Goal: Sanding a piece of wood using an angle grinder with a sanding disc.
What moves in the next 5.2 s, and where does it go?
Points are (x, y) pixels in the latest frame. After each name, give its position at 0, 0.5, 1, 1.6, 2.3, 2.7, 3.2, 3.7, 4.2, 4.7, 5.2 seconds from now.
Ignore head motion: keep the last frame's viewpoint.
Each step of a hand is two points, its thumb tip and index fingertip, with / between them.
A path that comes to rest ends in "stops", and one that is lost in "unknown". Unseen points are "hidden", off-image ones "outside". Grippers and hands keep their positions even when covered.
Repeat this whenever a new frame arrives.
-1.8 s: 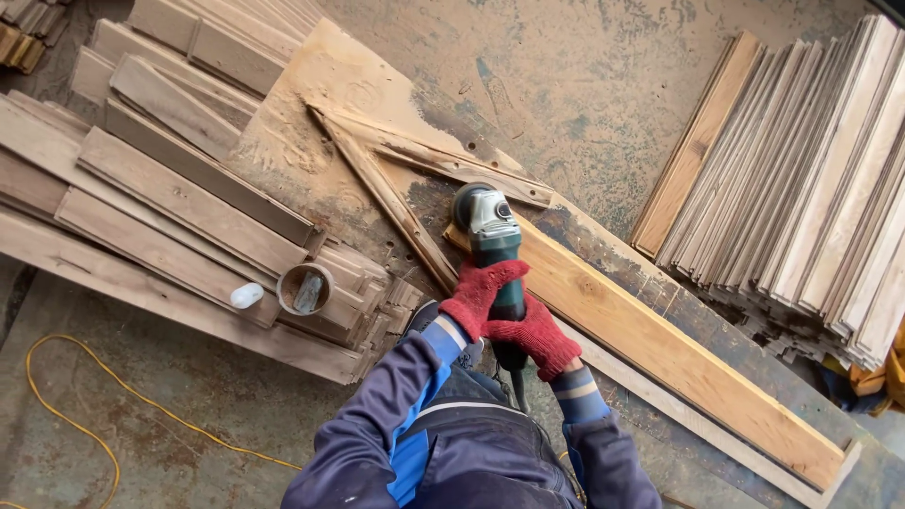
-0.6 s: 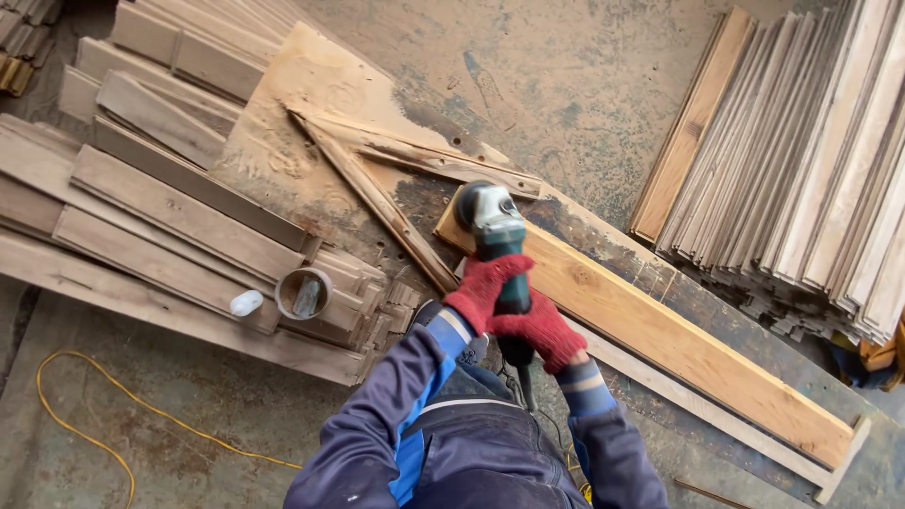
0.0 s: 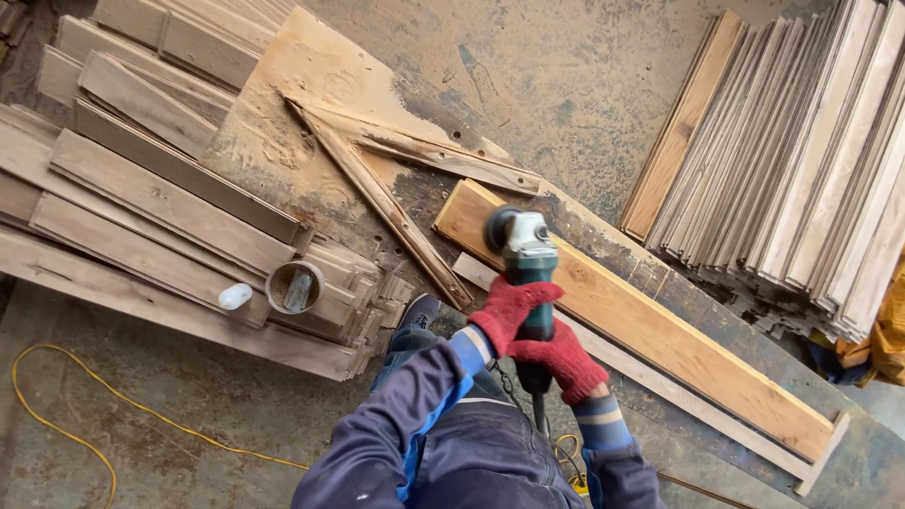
teal angle grinder: (530, 280) (551, 275) (610, 333) (492, 239) (489, 265) (508, 242) (515, 238) (506, 263) (619, 358) (528, 274) (549, 284)
left hand: (558, 286)/(538, 274) (572, 276)/(551, 264) (637, 350)/(623, 332) (520, 252)/(507, 245) (516, 260)/(502, 255) (530, 238)/(516, 238) (539, 236)/(526, 229) (532, 265)/(511, 256) (646, 375)/(635, 361) (551, 277)/(536, 268) (568, 285)/(550, 273)
right hand: (501, 348)/(518, 334) (519, 338)/(533, 323) (580, 393)/(579, 379) (476, 311)/(489, 298) (472, 339)/(488, 316) (492, 315)/(504, 302) (498, 312)/(508, 302) (479, 335)/(497, 317) (582, 406)/(579, 400) (485, 334)/(506, 321) (515, 344)/(531, 332)

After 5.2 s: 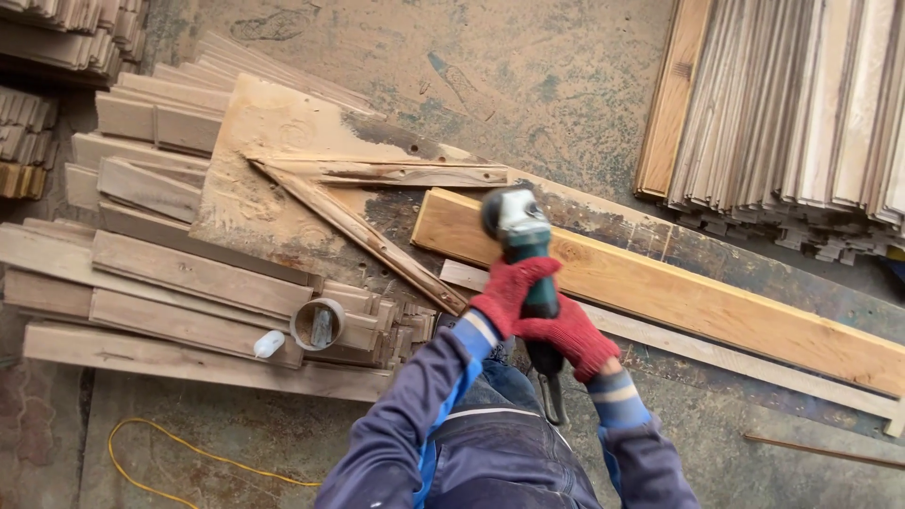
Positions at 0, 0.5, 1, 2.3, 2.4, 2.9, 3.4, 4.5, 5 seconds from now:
teal angle grinder: (529, 263) (625, 339) (477, 290) (517, 291) (515, 291) (642, 348) (501, 275) (497, 276) (502, 265)
left hand: (551, 259)/(535, 251) (654, 352)/(642, 337) (504, 287)/(489, 282) (549, 298)/(538, 295) (547, 297)/(532, 292) (684, 370)/(654, 351) (518, 269)/(513, 277) (520, 274)/(505, 270) (527, 256)/(519, 259)
right hand: (499, 331)/(520, 314) (596, 394)/(598, 387) (461, 365)/(482, 331) (507, 366)/(525, 330) (504, 363)/(523, 330) (588, 392)/(606, 390) (496, 348)/(512, 311) (481, 355)/(501, 326) (481, 344)/(503, 318)

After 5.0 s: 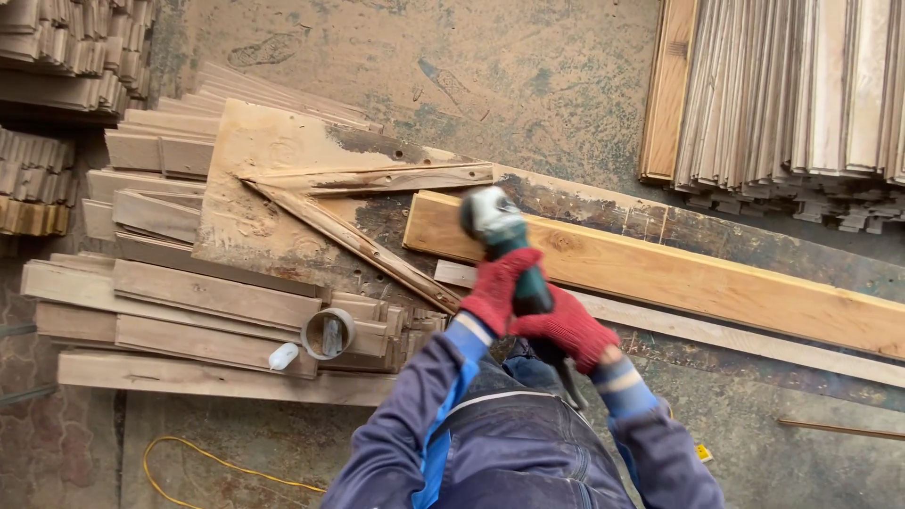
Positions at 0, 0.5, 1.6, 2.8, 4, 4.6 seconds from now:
teal angle grinder: (509, 254) (677, 320) (488, 271) (463, 273) (617, 307) (572, 279)
left hand: (533, 244)/(527, 248) (709, 333)/(692, 318) (515, 270)/(502, 264) (490, 267)/(483, 268) (642, 317)/(633, 307) (602, 288)/(583, 274)
right hand: (493, 333)/(515, 307) (648, 380)/(649, 375) (476, 352)/(498, 322) (468, 355)/(484, 324) (597, 373)/(601, 367) (544, 350)/(565, 336)

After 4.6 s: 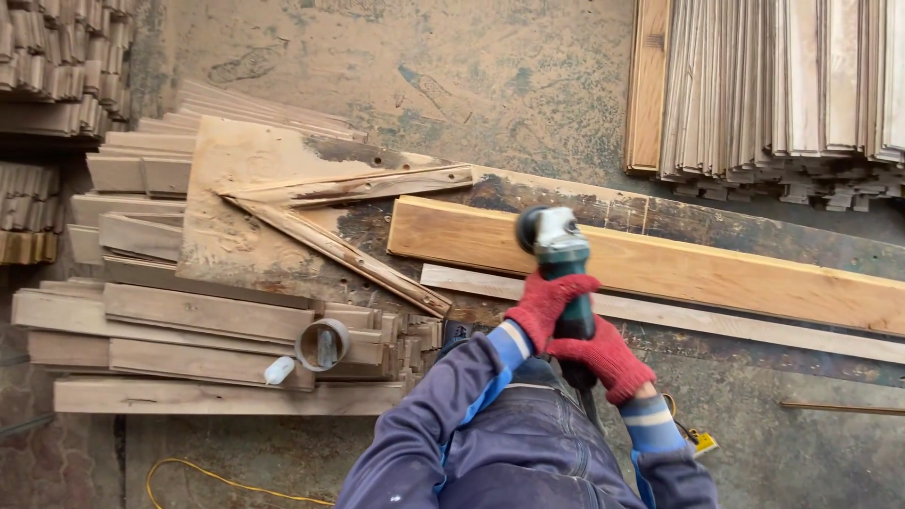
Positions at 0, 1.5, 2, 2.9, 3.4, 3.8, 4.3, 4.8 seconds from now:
teal angle grinder: (564, 277) (668, 290) (633, 281) (729, 315) (674, 311) (731, 317) (626, 300) (679, 304)
left hand: (595, 284)/(575, 271) (695, 299)/(680, 293) (662, 296)/(647, 284) (771, 330)/(735, 309) (718, 327)/(682, 313) (778, 336)/(742, 314) (678, 313)/(635, 304) (728, 323)/(695, 305)
right hand: (539, 350)/(561, 335) (637, 345)/(648, 337) (609, 335)/(621, 326) (693, 366)/(704, 369) (656, 377)/(667, 361) (684, 361)/(697, 363) (617, 372)/(626, 347) (641, 362)/(655, 358)

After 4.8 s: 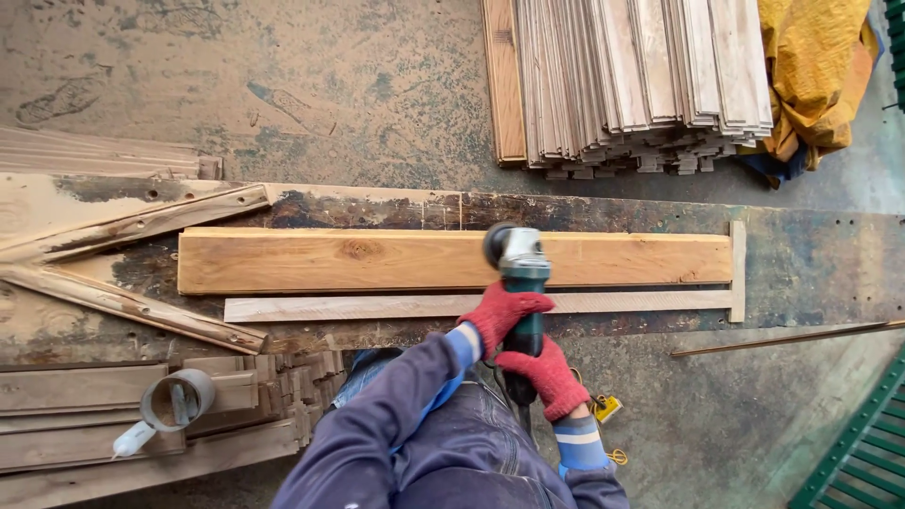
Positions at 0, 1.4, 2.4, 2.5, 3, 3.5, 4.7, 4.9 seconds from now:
teal angle grinder: (523, 293) (602, 299) (585, 317) (562, 315) (582, 299) (551, 311) (355, 301) (404, 293)
left hand: (560, 307)/(538, 291) (636, 319)/(610, 298) (612, 328)/(605, 312) (591, 322)/(582, 312) (622, 311)/(596, 292) (578, 319)/(568, 303) (385, 294)/(373, 294) (433, 295)/(423, 285)
right hand: (495, 358)/(515, 349) (551, 349)/(565, 347) (557, 382)/(559, 365) (539, 386)/(545, 365) (545, 367)/(559, 351) (538, 383)/(541, 357) (353, 385)/(375, 343) (381, 377)/(408, 345)

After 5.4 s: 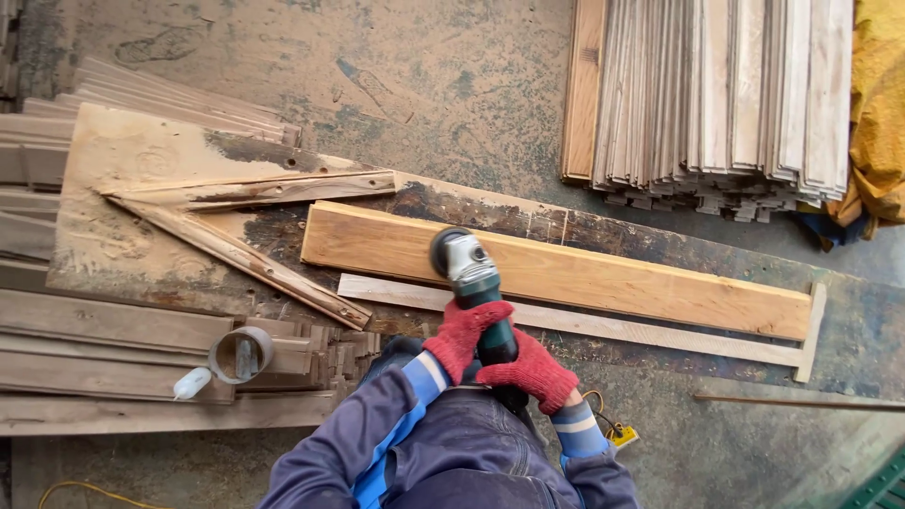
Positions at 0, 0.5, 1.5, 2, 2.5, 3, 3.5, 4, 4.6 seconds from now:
teal angle grinder: (479, 297) (548, 295) (585, 314) (473, 294) (431, 285) (491, 290) (513, 284) (696, 325) (570, 301)
left hand: (515, 307)/(491, 298) (574, 306)/(555, 288) (608, 328)/(598, 315) (501, 302)/(485, 288) (460, 286)/(452, 278) (515, 306)/(507, 295) (539, 295)/(526, 290) (730, 342)/(697, 323) (600, 310)/(585, 307)
right hand: (470, 381)/(485, 344) (506, 357)/(525, 351) (562, 375)/(559, 367) (445, 369)/(468, 345) (416, 362)/(438, 333) (453, 350)/(473, 337) (488, 351)/(504, 334) (663, 368)/(668, 371) (557, 374)/(563, 351)

